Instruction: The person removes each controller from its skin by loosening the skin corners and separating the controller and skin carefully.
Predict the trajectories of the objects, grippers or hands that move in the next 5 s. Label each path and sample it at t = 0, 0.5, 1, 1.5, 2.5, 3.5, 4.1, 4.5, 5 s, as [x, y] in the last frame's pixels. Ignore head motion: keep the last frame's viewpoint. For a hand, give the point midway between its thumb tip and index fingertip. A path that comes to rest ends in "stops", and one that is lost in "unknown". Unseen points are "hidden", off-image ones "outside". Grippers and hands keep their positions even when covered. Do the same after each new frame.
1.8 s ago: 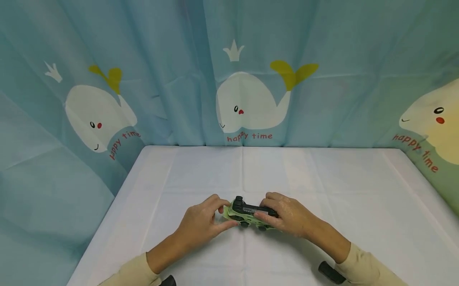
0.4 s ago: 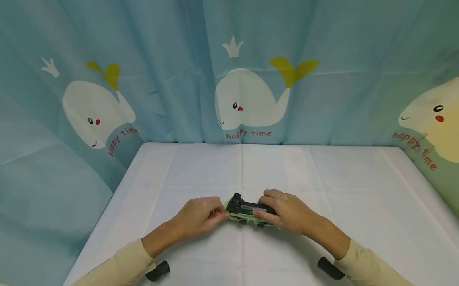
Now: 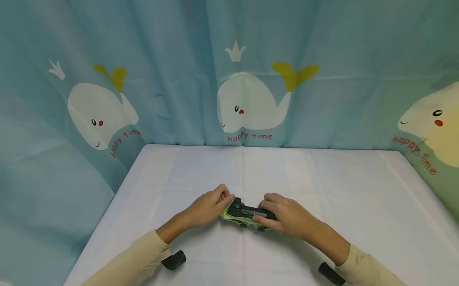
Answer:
left hand: [232, 200] [232, 204] [233, 202] [231, 204] [225, 209] [242, 220] [237, 211] [229, 212] [228, 217]
right hand: [257, 219] [256, 218] [256, 218] [256, 216] [255, 213] [252, 210] [254, 210] [275, 225] [277, 230]

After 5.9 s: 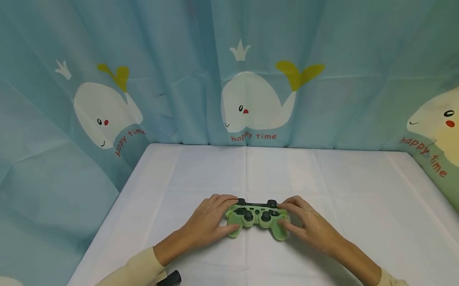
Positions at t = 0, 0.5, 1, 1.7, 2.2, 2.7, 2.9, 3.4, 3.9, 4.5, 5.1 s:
left hand: [239, 214] [242, 216] [241, 216] [251, 215] [256, 221] [256, 221] [256, 221] [255, 218] [253, 220] [249, 222] [251, 215]
right hand: [277, 216] [274, 218] [275, 219] [264, 216] [263, 213] [263, 211] [263, 214] [262, 246] [261, 223] stops

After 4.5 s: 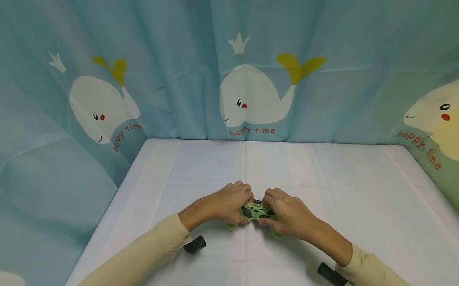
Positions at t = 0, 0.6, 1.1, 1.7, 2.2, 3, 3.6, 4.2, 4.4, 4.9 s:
left hand: [249, 216] [250, 209] [251, 205] [252, 205] [249, 202] [251, 206] [254, 202] [251, 210] stops

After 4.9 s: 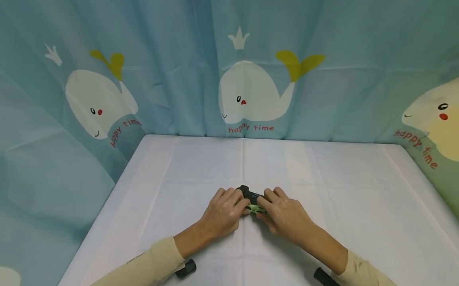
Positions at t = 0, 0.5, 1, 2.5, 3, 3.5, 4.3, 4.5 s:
green silicone controller skin: [255, 209] [253, 209] [253, 211] [262, 216] [261, 214] [265, 213] [262, 201] [261, 201]
left hand: [248, 206] [244, 209] [253, 210] [261, 217] [261, 216] [258, 204] [255, 194] [255, 194]
right hand: [260, 213] [259, 215] [260, 214] [272, 222] [271, 218] [279, 215] [276, 205] [276, 207]

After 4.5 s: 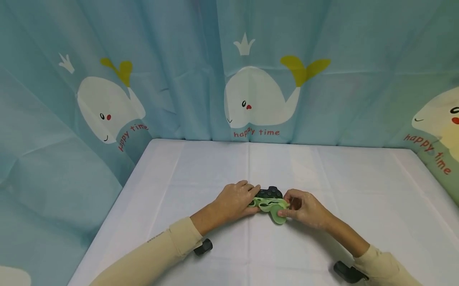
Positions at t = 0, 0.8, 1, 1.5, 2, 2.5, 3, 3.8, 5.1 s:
green silicone controller skin: [267, 206] [266, 207] [266, 207] [266, 207] [257, 206] [257, 205] [258, 205] [257, 205] [256, 210]
left hand: [260, 199] [260, 199] [260, 199] [261, 198] [241, 195] [239, 200] [238, 203] [238, 204] [243, 208]
right hand: [281, 212] [281, 218] [283, 213] [281, 213] [280, 202] [272, 198] [272, 198] [271, 198] [272, 211]

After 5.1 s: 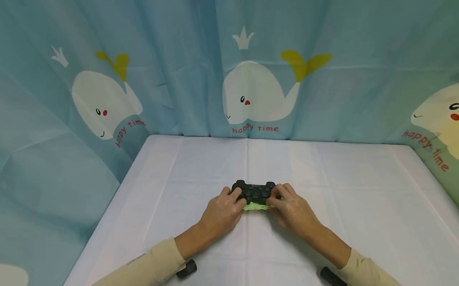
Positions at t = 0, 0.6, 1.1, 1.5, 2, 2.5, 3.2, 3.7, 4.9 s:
left hand: [241, 205] [234, 206] [234, 207] [232, 208] [233, 204] [231, 208] [233, 201] [233, 206] [230, 209]
right hand: [271, 208] [280, 212] [279, 214] [279, 214] [278, 206] [280, 208] [278, 205] [280, 209] [282, 214]

